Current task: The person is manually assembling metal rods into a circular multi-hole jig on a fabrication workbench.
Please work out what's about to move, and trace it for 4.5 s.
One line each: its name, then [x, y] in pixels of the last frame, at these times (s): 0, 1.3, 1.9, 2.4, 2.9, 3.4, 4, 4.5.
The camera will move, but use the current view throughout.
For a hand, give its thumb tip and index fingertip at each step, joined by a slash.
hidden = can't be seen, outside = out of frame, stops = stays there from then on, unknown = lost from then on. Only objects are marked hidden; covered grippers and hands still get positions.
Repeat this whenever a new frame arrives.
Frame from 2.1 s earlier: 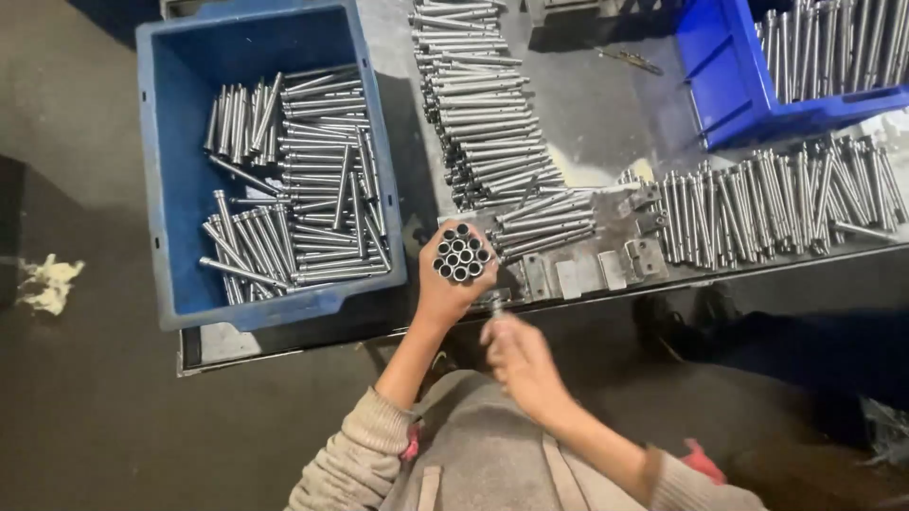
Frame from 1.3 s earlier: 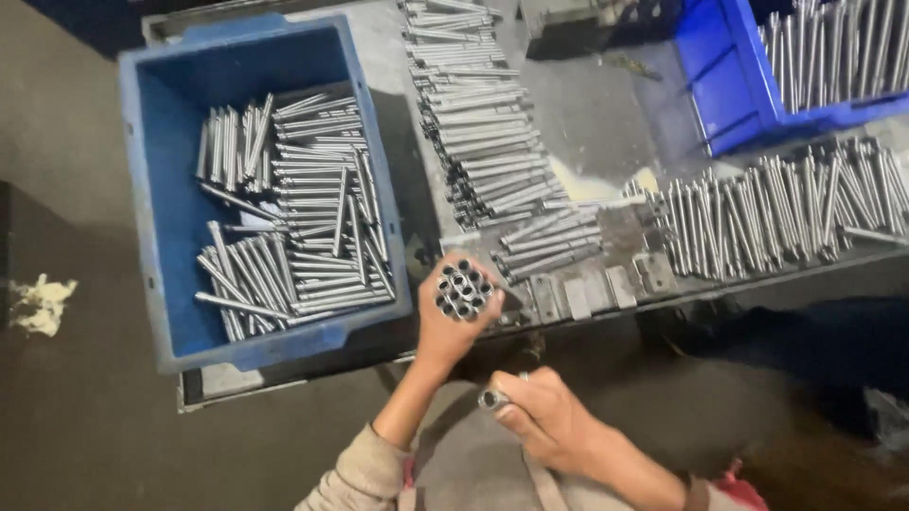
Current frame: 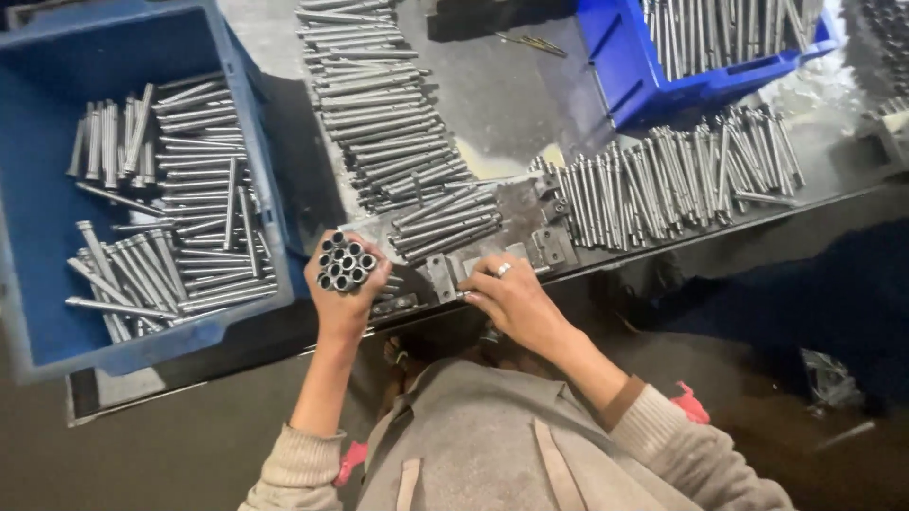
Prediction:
steel tube: [490, 290] [486, 287] [485, 283] [622, 185] hidden hidden hidden hidden
steel tube: hidden hidden hidden hidden [460, 283] [403, 357] [481, 269] [631, 183]
left hand: [391, 260]/[365, 249] [386, 257]/[366, 249] [386, 256]/[367, 250] [398, 261]/[372, 250] [393, 267]/[371, 252] [382, 269]/[364, 256] [399, 259]/[374, 250] [404, 264]/[381, 260]
right hand: [464, 297]/[466, 295] [465, 294]/[468, 293] [464, 290]/[469, 288] [599, 197]/[621, 158] [439, 274]/[439, 288] [391, 332]/[389, 358] [460, 276]/[467, 275] [601, 198]/[619, 159]

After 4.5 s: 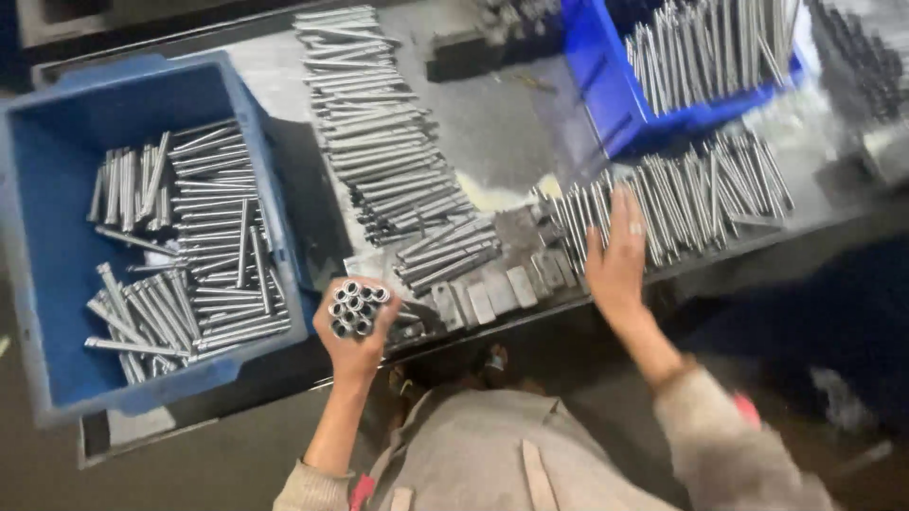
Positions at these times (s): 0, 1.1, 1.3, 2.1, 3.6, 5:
bundle of steel tubes: [357, 308] [336, 309] [342, 301] [369, 299] [378, 309] [371, 307]
steel tube: hidden [412, 394] [405, 393] [487, 315] [430, 327] [482, 314]
left hand: [406, 298]/[384, 294] [381, 309]/[367, 286] [383, 305]/[370, 279] [413, 291]/[400, 282] [429, 319]/[412, 299] [419, 303]/[403, 292]
right hand: [595, 228]/[610, 191] [406, 359]/[392, 385] [398, 358]/[387, 384] [465, 324]/[468, 319] [435, 317]/[419, 328] [463, 325]/[465, 319]

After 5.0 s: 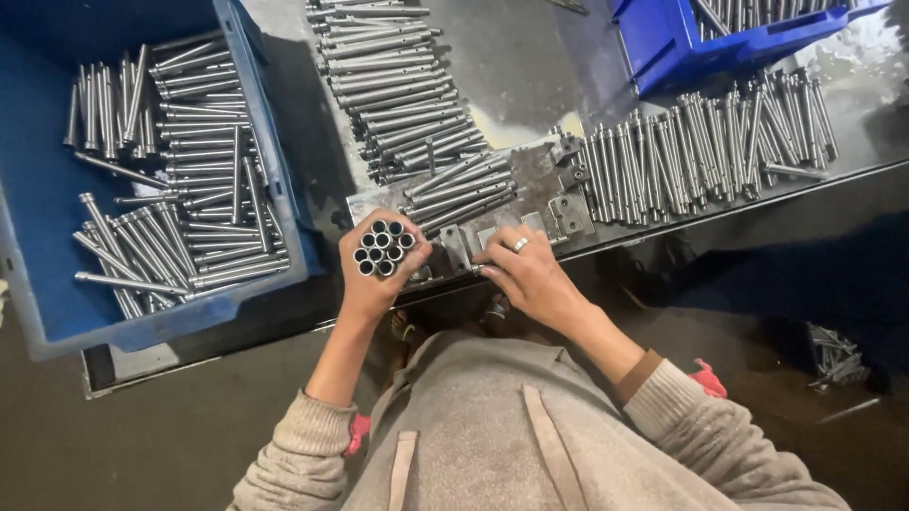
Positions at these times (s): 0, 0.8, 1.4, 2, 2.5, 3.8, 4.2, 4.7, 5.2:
bundle of steel tubes: [384, 248] [382, 247] [376, 249] [378, 257] [362, 253] [347, 243] [366, 245] [373, 256] [353, 256]
steel tube: [498, 261] hidden hidden [723, 142] hidden hidden hidden hidden hidden
steel tube: hidden hidden hidden hidden [455, 234] [395, 343] [502, 260] [648, 158] hidden
left hand: [435, 245]/[418, 234] [436, 244]/[420, 231] [430, 240]/[416, 236] [419, 243]/[405, 235] [408, 238]/[396, 235] [387, 229]/[377, 231] [414, 235]/[397, 228] [418, 237]/[407, 236] [397, 243]/[388, 241]
right hand: [479, 271]/[481, 265] [555, 242]/[556, 199] [500, 269]/[492, 237] [689, 136]/[732, 108] [460, 234]/[449, 243] [404, 359]/[381, 341] [477, 272]/[483, 268] [625, 171]/[643, 132] [456, 260]/[447, 280]

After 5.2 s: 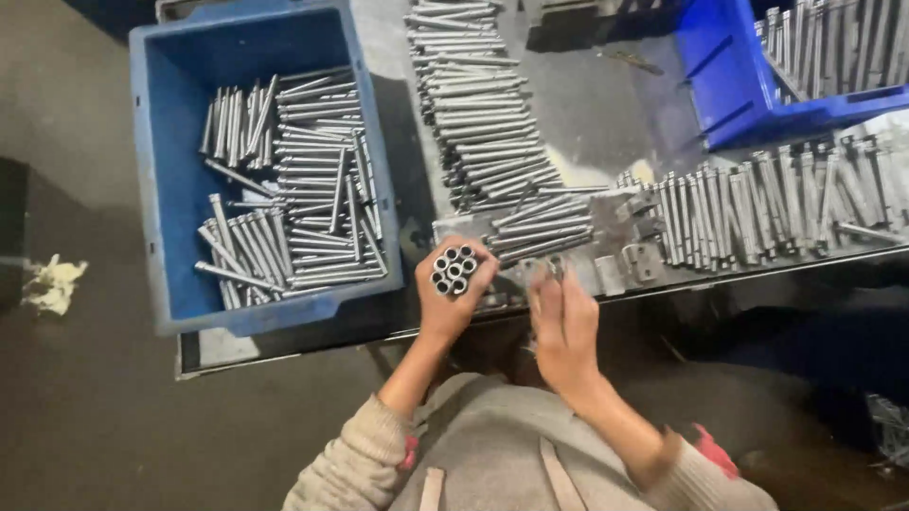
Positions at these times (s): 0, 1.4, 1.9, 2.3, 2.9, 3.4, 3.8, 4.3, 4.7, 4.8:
steel tube: [557, 284] [575, 290] [744, 204] hidden hidden hidden hidden hidden hidden hidden
steel tube: hidden hidden hidden [515, 264] [487, 359] [483, 343] [561, 266] [479, 74] hidden hidden
steel tube: hidden hidden hidden hidden hidden hidden hidden hidden [508, 268] [531, 267]
left hand: [495, 261]/[486, 259] [497, 253]/[482, 233] [509, 253]/[500, 247] [507, 264]/[495, 256] [492, 253]/[486, 255] [491, 252]/[486, 257] [477, 251]/[479, 256] [486, 253]/[492, 254] [498, 266]/[499, 239] [495, 260]/[495, 236]
right hand: [545, 282]/[531, 301] [552, 297]/[557, 294] [686, 214]/[747, 177] [516, 266]/[517, 253] [486, 322]/[470, 346] [482, 324]/[471, 346] [562, 264]/[545, 290] [477, 93]/[461, 54] [512, 275]/[500, 260] [524, 267]/[515, 260]

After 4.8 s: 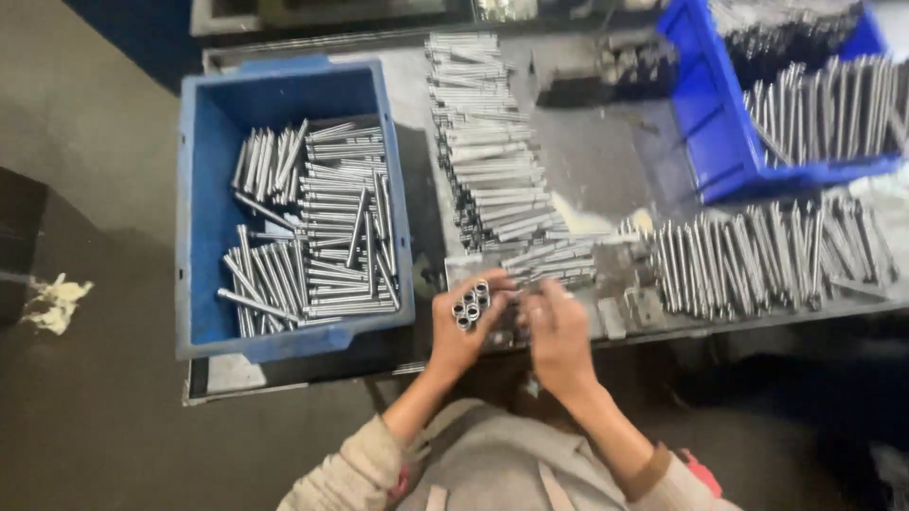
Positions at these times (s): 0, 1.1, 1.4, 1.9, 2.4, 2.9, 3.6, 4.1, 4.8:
bundle of steel tubes: [472, 305] [462, 303] [473, 300] [468, 308] [467, 306] [488, 316] [460, 303] stops
steel tube: [541, 305] [515, 387] [521, 395] [605, 322] [628, 355] hidden hidden hidden hidden
steel tube: hidden hidden hidden hidden hidden [523, 317] [498, 399] [476, 392] [515, 134]
left hand: [509, 297]/[509, 274] [492, 292]/[493, 267] [504, 292]/[503, 269] [496, 287]/[498, 285] [493, 290]/[498, 277] [525, 308]/[526, 289] [495, 293]/[495, 278] [478, 296]/[485, 278] [483, 290]/[486, 272]
right hand: [534, 306]/[525, 298] [513, 361]/[499, 382] [520, 359]/[500, 382] [575, 322]/[575, 314] [603, 357]/[597, 347] [510, 327]/[509, 301] [492, 357]/[486, 382] [474, 401]/[483, 433] [535, 145]/[516, 137]

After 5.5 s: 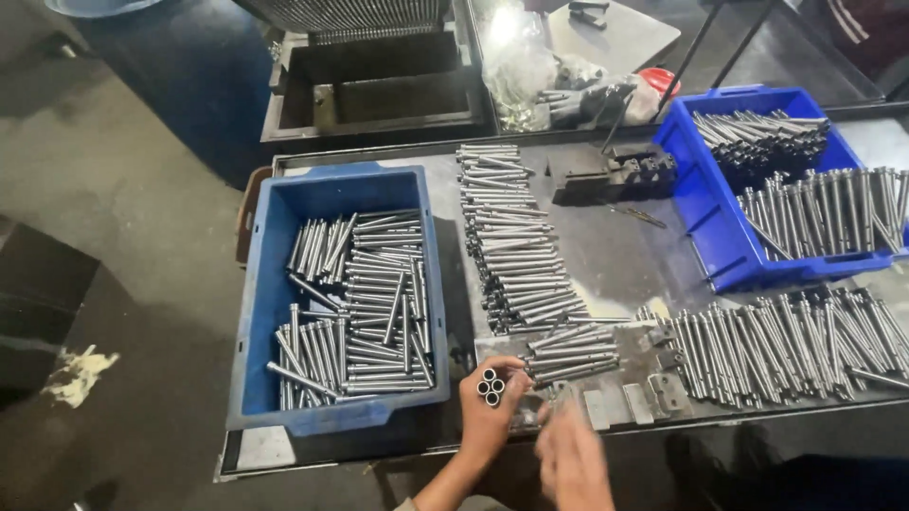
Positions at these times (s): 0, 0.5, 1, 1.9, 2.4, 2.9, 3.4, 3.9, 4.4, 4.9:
bundle of steel tubes: [491, 387] [489, 379] [484, 375] [501, 373] [502, 369] [510, 382] [488, 375] [487, 384] [509, 379] [513, 384]
steel tube: [564, 412] [528, 485] [507, 472] [606, 414] [611, 459] [770, 335] hidden hidden hidden hidden
steel tube: hidden hidden hidden hidden hidden hidden [526, 445] [505, 470] [609, 418] [757, 342]
left hand: [523, 373]/[523, 369] [511, 370]/[517, 368] [499, 365]/[512, 354] [519, 361]/[526, 350] [520, 358]/[527, 344] [526, 376]/[530, 347] [507, 367]/[519, 345] [490, 372]/[525, 358] [510, 370]/[536, 350] [489, 378]/[523, 353]
right hand: [563, 415]/[540, 409] [525, 437]/[515, 465] [508, 481]/[492, 476] [597, 409]/[591, 412] [629, 468]/[612, 446] [732, 332]/[783, 304] [521, 449]/[524, 465] [503, 480]/[508, 506] [591, 422]/[591, 420] [720, 345]/[753, 319]

